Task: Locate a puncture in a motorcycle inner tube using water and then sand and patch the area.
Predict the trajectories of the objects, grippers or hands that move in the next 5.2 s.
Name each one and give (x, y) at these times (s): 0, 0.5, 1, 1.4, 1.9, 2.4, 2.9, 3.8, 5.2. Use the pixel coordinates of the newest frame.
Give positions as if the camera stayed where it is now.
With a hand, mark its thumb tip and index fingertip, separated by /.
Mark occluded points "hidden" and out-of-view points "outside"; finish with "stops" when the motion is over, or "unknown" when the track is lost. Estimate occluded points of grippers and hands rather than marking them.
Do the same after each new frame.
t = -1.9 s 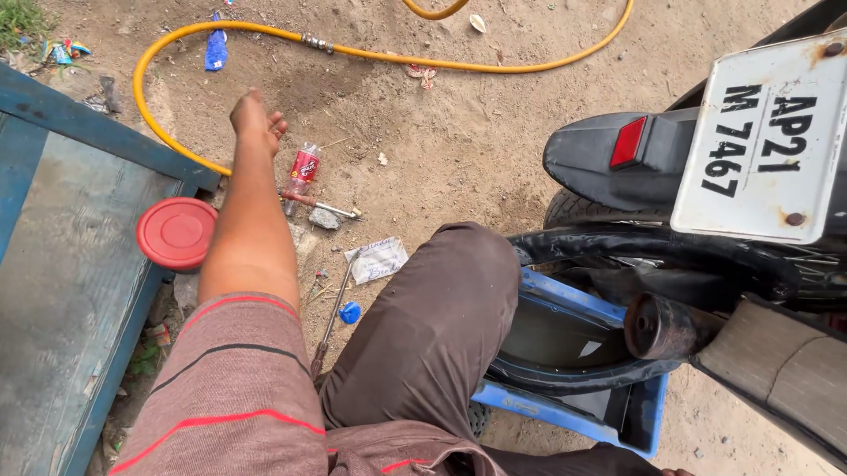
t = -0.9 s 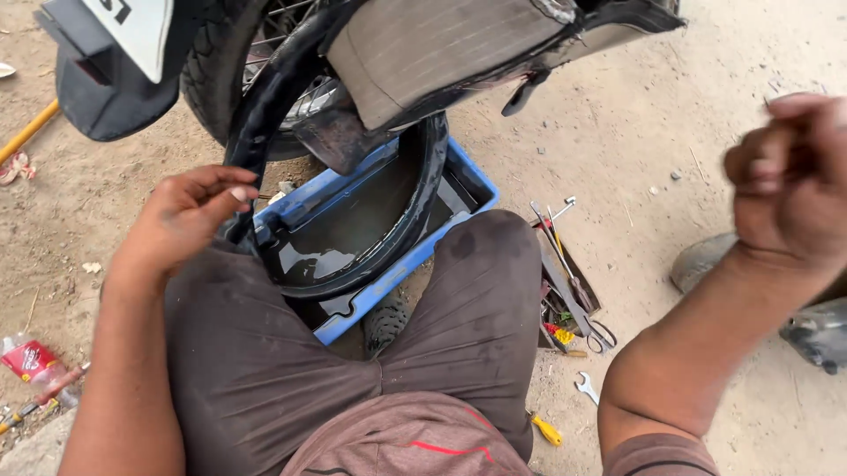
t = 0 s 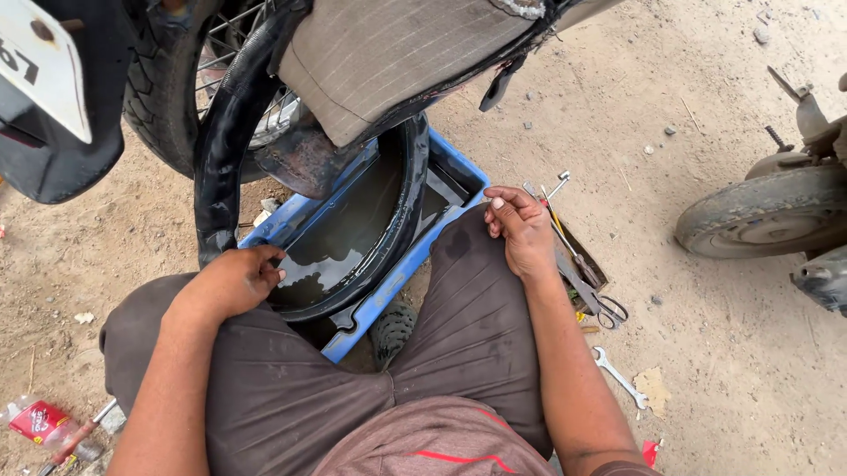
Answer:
black rubber inner tube: (216, 192) (216, 192) (216, 192) (216, 192) (216, 192) (216, 192) (216, 192) (216, 192) (211, 214)
left hand: (280, 276)/(282, 255) (278, 277)/(281, 255) (279, 284)/(280, 264) (273, 273)/(274, 257) (280, 276)/(280, 259) (274, 274)/(275, 259) (264, 277)/(267, 259) (264, 260)/(258, 234) (201, 244)/(190, 229)
right hand: (496, 201)/(488, 195) (494, 203)/(486, 194) (299, 398)/(297, 280) (304, 267)/(339, 165) (480, 396)/(386, 295) outside (726, 209)/(585, 226) (297, 437)/(306, 322) (349, 298)/(336, 119)

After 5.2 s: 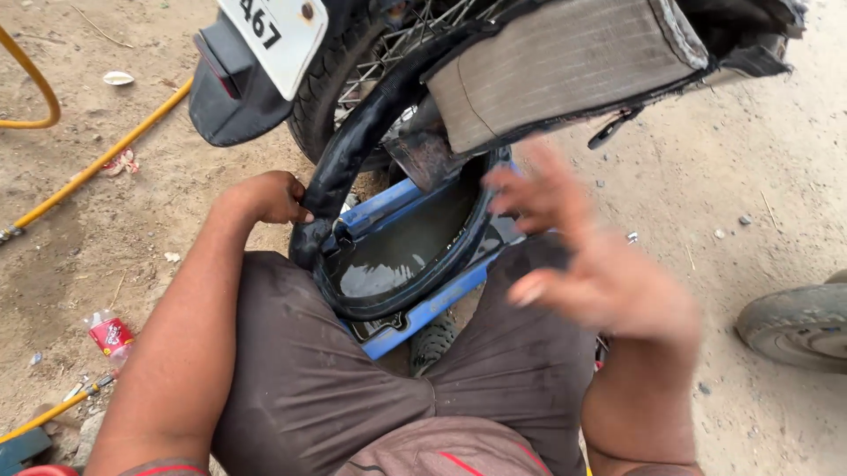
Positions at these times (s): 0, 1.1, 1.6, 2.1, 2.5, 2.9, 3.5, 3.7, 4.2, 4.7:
red sandpaper piece with blue-grey backing: hidden (615, 326) (615, 326) (625, 335) (622, 351) (639, 334) (656, 364) (658, 364) (672, 339) (682, 321)
left hand: (308, 222)/(300, 207) (290, 215)/(284, 206) unknown
right hand: (522, 288)/(539, 138) outside (599, 303)/(619, 302) (599, 338)/(603, 340) (601, 356)/(596, 363) (570, 352)/(573, 326) (587, 397)/(548, 350) (579, 392)/(565, 368) outside (612, 343)/(619, 329)

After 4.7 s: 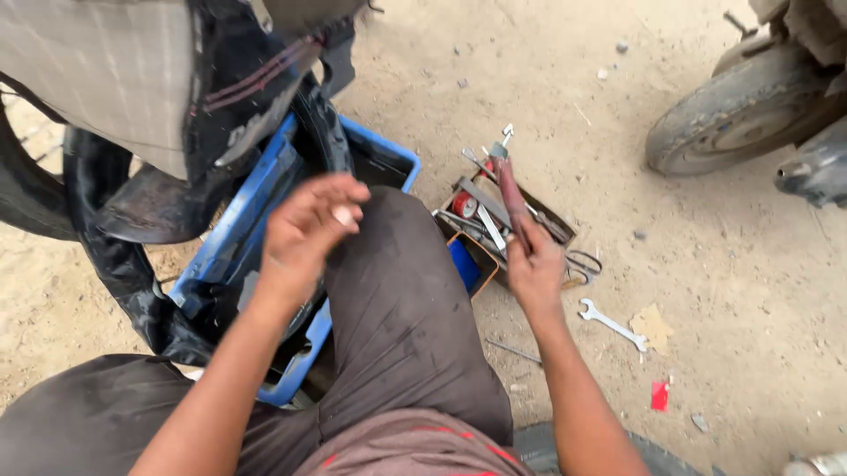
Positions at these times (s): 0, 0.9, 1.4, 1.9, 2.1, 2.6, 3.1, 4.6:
red sandpaper piece with blue-grey backing: (511, 198) (419, 264) (415, 290) (413, 297) (440, 293) (429, 278) (432, 237) hidden
wooden block: hidden hidden (503, 167) (655, 213) (523, 354) (462, 232) (455, 244) (574, 177)
left hand: (350, 209)/(351, 174) (410, 266)/(414, 225) (410, 276)/(404, 206) (425, 299)/(422, 202) (434, 310)/(436, 201) (437, 320)/(434, 295) (432, 324)/(424, 306) (354, 335)/(356, 326)
right hand: (515, 231)/(518, 213) (527, 168)/(524, 155) (504, 182)/(509, 167) (666, 172)/(688, 138) (501, 289)/(513, 228) (456, 178)/(470, 153) (430, 282)/(454, 229) (555, 194)/(575, 181)

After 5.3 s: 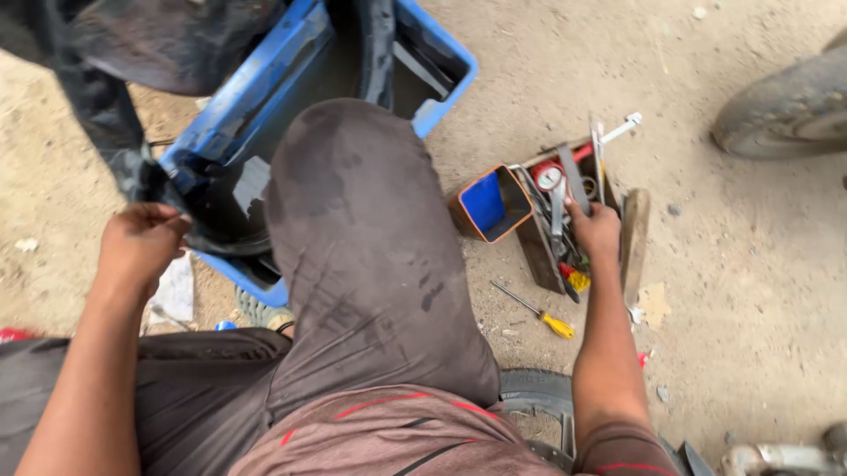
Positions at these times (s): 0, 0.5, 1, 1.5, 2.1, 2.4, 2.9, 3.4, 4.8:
black rubber inner tube: (126, 152) (107, 146) (18, 126) (26, 89) outside (95, 106) (144, 94) (216, 111) (239, 122)
left hand: (190, 217)/(175, 210) (148, 166)/(100, 134) (61, 150)/(79, 155) outside (16, 54)/(97, 53) outside outside outside outside
right hand: (567, 202)/(580, 213) (460, 129)/(462, 89) (183, 247)/(152, 172) outside outside outside (93, 190)/(100, 153) (350, 127)/(392, 130) (282, 44)/(248, 62)

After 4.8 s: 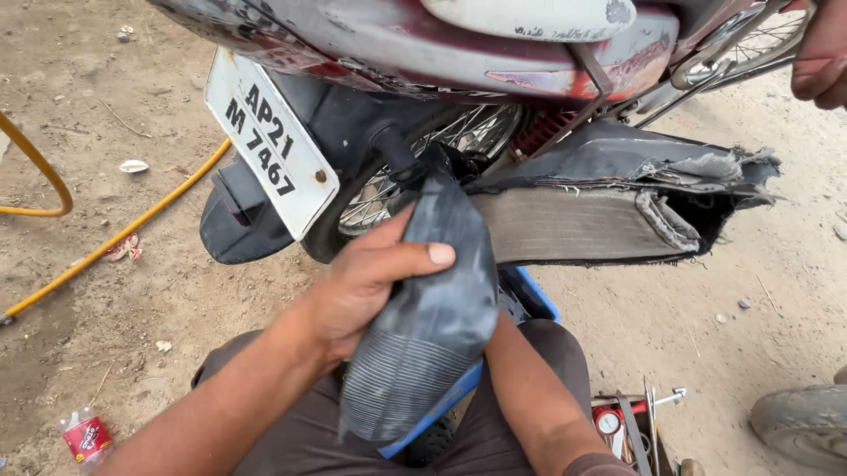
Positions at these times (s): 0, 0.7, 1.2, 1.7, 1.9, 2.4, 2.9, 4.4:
black rubber inner tube: (430, 311) (709, 202) (621, 197) (783, 261) (673, 250) (581, 255) stops
blue plastic water tub: (457, 357) (457, 357) (457, 357) (457, 357) (457, 357) (386, 310) (427, 297) (576, 311)
left hand: (441, 252)/(469, 216) (617, 223)/(634, 70) (588, 273)/(618, 135) (819, 293)/(822, 205) (500, 360)/(524, 319) (274, 333)/(249, 331) (308, 329)/(316, 306) (453, 297)/(455, 294)
right hand: (446, 256)/(414, 258) (766, 443)/(715, 378) (664, 303)/(655, 288) (823, 280)/(787, 260) (722, 327)/(681, 291) (482, 346)/(479, 346) (490, 322)/(487, 325) (619, 312)/(634, 317)

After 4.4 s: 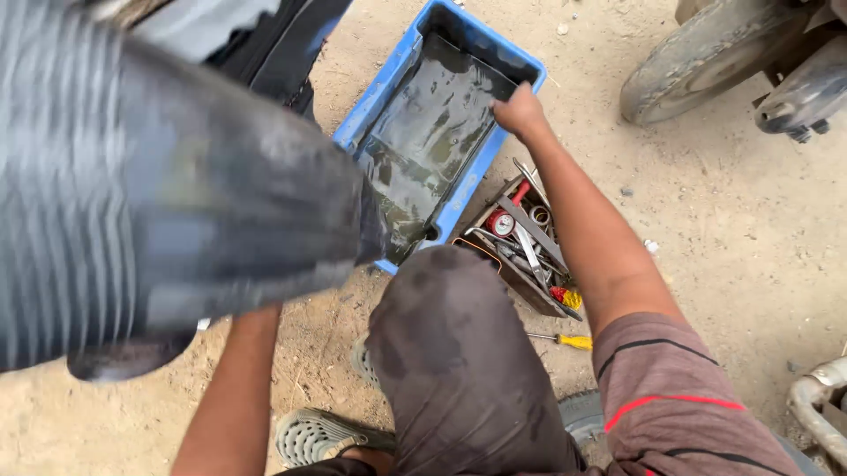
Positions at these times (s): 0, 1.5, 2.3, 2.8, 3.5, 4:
black rubber inner tube: (199, 198) (281, 335) (388, 296) (329, 316) (243, 297) (325, 354)
blue plastic water tub: (430, 139) (418, 160) stops
left hand: (294, 220)/(300, 212) (130, 362)/(155, 336) (274, 321)/(261, 334) (305, 445)/(293, 349) outside/(122, 396) outside/(343, 437)
right hand: (490, 97)/(511, 91) outside/(313, 433) (465, 338)/(440, 321) (360, 438)/(340, 395) (264, 336)/(245, 319) (358, 399)/(332, 387)

